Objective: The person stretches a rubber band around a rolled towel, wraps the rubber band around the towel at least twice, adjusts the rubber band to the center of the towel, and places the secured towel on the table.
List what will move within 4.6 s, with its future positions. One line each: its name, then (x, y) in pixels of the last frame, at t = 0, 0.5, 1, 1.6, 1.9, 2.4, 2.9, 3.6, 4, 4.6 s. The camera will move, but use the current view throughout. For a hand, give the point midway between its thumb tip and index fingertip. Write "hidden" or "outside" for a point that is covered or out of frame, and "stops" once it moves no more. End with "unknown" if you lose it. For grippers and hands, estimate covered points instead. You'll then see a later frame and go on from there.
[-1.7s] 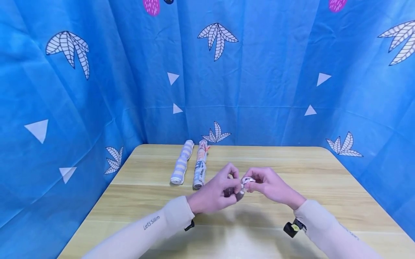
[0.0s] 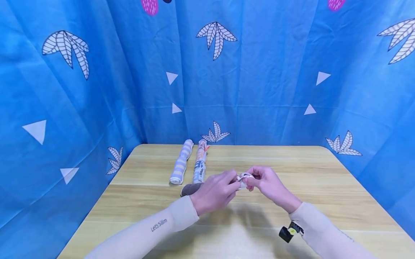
brown rolled towel with white trim: (219, 187) (229, 186) (230, 186) (231, 186) (231, 187) (231, 185) (235, 181) (230, 182) stops
thin rubber band: hidden (241, 179) (241, 176) (242, 181) (242, 181) (242, 181) (250, 179) (244, 180) stops
left hand: (235, 188) (237, 184) (237, 184) (240, 183) (241, 187) (233, 189) (246, 184) (245, 185) (236, 188) (239, 185)
right hand: (241, 181) (245, 179) (245, 178) (241, 179) (243, 182) (247, 179) (252, 175) (247, 177) stops

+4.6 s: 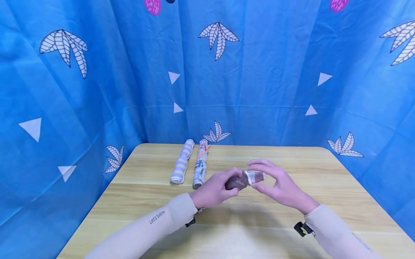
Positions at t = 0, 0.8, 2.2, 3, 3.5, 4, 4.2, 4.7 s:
thin rubber band: (244, 178) (246, 179) (242, 185) (241, 187) (237, 185) (243, 185) stops
left hand: (240, 185) (243, 184) (238, 191) (232, 198) (232, 195) (239, 193) (239, 189) (235, 195)
right hand: (247, 178) (247, 178) (241, 185) (242, 185) (237, 186) (241, 180) stops

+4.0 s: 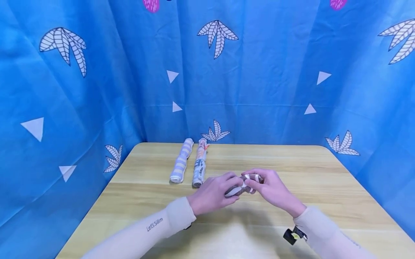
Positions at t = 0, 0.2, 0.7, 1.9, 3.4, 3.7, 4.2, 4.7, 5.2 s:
thin rubber band: (243, 184) (243, 183) (241, 183) (237, 187) (239, 184) (234, 182) (236, 184) (241, 182) (235, 184)
left hand: (238, 192) (239, 189) (234, 194) (233, 190) (230, 192) (229, 185) (235, 189) (236, 189) (231, 192)
right hand: (241, 180) (242, 178) (242, 179) (242, 189) (245, 179) (244, 180) (242, 182) (246, 179) (250, 176)

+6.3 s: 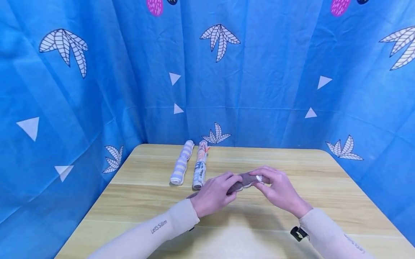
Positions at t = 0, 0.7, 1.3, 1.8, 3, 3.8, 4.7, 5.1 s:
thin rubber band: (241, 182) (234, 187) (232, 188) (234, 187) (233, 188) stops
left hand: (237, 188) (229, 195) (228, 191) (233, 189) (230, 197) (231, 191) (233, 202) (228, 202)

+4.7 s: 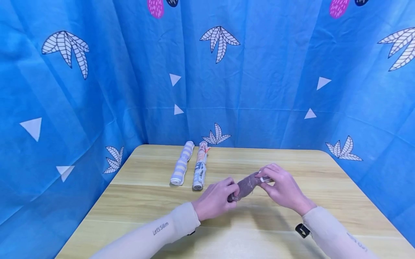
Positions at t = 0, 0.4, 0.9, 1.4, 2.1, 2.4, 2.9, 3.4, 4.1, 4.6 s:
left hand: (233, 202) (228, 202) (229, 191) (232, 195) (227, 201) (226, 197) (234, 189) (235, 188) (240, 194) (234, 197)
right hand: (257, 182) (256, 183) (251, 184) (251, 181) (256, 180) (267, 174) (257, 175) (260, 173) (258, 178) (255, 179)

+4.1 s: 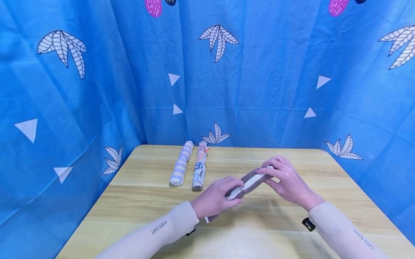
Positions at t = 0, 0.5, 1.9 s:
brown rolled towel with white trim: (239, 190) (238, 190) (232, 178)
thin rubber band: (241, 189) (237, 189) (233, 174)
left hand: (241, 195) (235, 198) (229, 172)

